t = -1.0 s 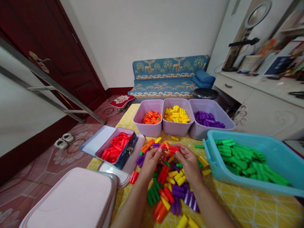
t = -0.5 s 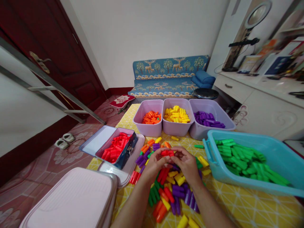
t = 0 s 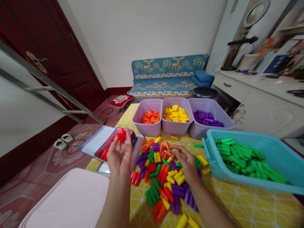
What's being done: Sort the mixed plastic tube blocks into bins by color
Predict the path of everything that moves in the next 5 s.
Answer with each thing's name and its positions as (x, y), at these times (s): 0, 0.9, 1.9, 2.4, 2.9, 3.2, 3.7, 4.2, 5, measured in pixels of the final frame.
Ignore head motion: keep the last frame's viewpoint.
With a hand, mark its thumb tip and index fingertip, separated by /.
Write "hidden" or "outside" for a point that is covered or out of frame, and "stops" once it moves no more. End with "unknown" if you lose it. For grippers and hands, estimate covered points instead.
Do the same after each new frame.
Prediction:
bunch of orange tube blocks: (165, 148) (165, 148) (165, 148) (166, 146) (169, 150) (172, 153) (167, 150) (174, 150) (168, 150)
left hand: (120, 137)/(119, 133) (160, 161)/(166, 155) (161, 155)/(163, 153) (154, 145)/(153, 135) (155, 153)/(161, 142) (158, 154)/(163, 146) (164, 150)/(164, 146) (160, 149)/(161, 149) (160, 147)/(161, 146)
right hand: (176, 151)/(172, 147) (170, 155)/(168, 152) (175, 144)/(174, 141) (163, 149)/(162, 140) (169, 154)/(163, 143) (171, 156)/(165, 149) (170, 152)/(167, 146) (171, 151)/(170, 149) (173, 150)/(170, 148)

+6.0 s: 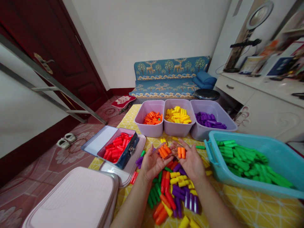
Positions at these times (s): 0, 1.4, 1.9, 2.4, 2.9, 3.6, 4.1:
bunch of orange tube blocks: (165, 151) (172, 152) (168, 152) (161, 142) (148, 119) hidden hidden
yellow tube block pair: (163, 141) (163, 141) (163, 141) (163, 141) (163, 141) (167, 145) (165, 150)
left hand: (154, 143)/(166, 144) (172, 158)/(173, 160) (170, 154)/(170, 147) (165, 143)/(163, 139) (148, 115)/(148, 112) (168, 146)/(173, 142) (163, 149)/(168, 148)
right hand: (194, 143)/(180, 138) (176, 151)/(175, 146) (175, 151)/(172, 148) (174, 152)/(171, 147) (176, 150)/(173, 147) (177, 150)/(173, 147) (173, 148)/(171, 144)

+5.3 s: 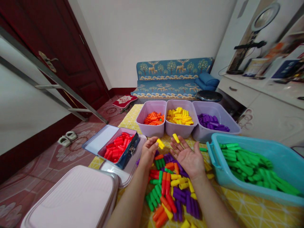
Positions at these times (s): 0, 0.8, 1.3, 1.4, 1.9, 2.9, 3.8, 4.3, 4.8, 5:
yellow tube block pair: (161, 144) (160, 151) (160, 151) (160, 151) (164, 150) hidden hidden hidden hidden hidden
bunch of purple tube blocks: hidden hidden hidden hidden hidden hidden (165, 154) (167, 148) (186, 141) (203, 113)
left hand: (159, 143)/(157, 138) (154, 140)/(162, 140) (147, 138)/(162, 136) (145, 138)/(162, 135) (142, 138)/(163, 135) (162, 150)/(161, 145) (166, 159)/(167, 153) (167, 148)/(168, 153) (164, 147)/(165, 151) (164, 149)/(165, 150)
right hand: (197, 140)/(180, 137) (193, 141)/(193, 158) (197, 141)/(182, 138) (197, 141)/(180, 135) (165, 151)/(162, 148) (181, 161)/(180, 154) (173, 162)/(169, 152) (168, 153)/(167, 144) (188, 142)/(187, 138) (202, 134)/(203, 126)

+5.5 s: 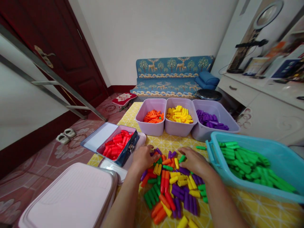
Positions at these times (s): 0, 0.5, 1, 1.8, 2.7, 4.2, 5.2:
purple tube blocks: (172, 155) (174, 154) (168, 150) (171, 148) hidden hidden hidden
left hand: (159, 156)/(155, 149) (165, 159)/(169, 152) (166, 149)/(165, 144) (169, 150)/(168, 147) (172, 159)/(171, 154) (165, 145)/(166, 146) (165, 148)/(167, 148)
right hand: (182, 163)/(177, 151) (171, 159)/(167, 149) (178, 159)/(175, 152) (173, 147)/(172, 146) (186, 140)/(187, 134) (176, 148)/(174, 144) (174, 153)/(172, 149)

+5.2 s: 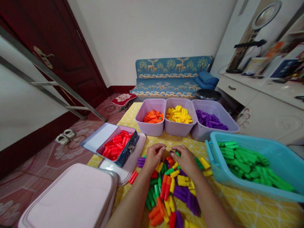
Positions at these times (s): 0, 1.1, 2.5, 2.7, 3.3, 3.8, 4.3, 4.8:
pile of mixed tube blocks: (172, 184) (172, 184) (169, 187) (169, 188) (170, 177) (169, 159) (171, 163) (171, 167)
left hand: (165, 148)/(167, 148) (165, 150)/(168, 149) (169, 151)/(172, 151) (165, 156)/(167, 151) (169, 211)/(167, 176) (171, 152)/(170, 141) (173, 154)/(175, 145) (163, 147)/(169, 145)
right hand: (174, 153)/(172, 149) (236, 144)/(223, 138) (182, 155)/(182, 147) (182, 171)/(185, 155) (184, 200)/(186, 169) (174, 152)/(175, 141) (174, 155)/(172, 145) (179, 149)/(176, 144)

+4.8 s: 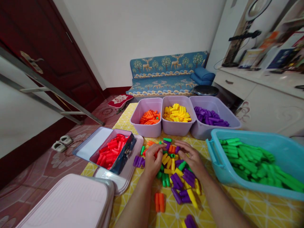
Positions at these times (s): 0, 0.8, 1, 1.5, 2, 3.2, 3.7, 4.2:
bunch of yellow tube blocks: hidden (169, 157) (173, 151) (171, 152) (169, 150) (170, 150) (181, 122) hidden
left hand: (162, 149)/(168, 147) (160, 148)/(166, 145) (165, 150)/(168, 146) (165, 150)/(167, 146) (166, 150)/(168, 147) (168, 152)/(169, 149) (165, 150)/(169, 154) (165, 149)/(168, 156)
right hand: (179, 151)/(175, 145) (174, 159)/(166, 152) (174, 152)/(171, 148) (171, 155)/(170, 150) (171, 152)/(170, 150) (172, 151)/(171, 149) (183, 129)/(183, 125) (170, 145)/(164, 143)

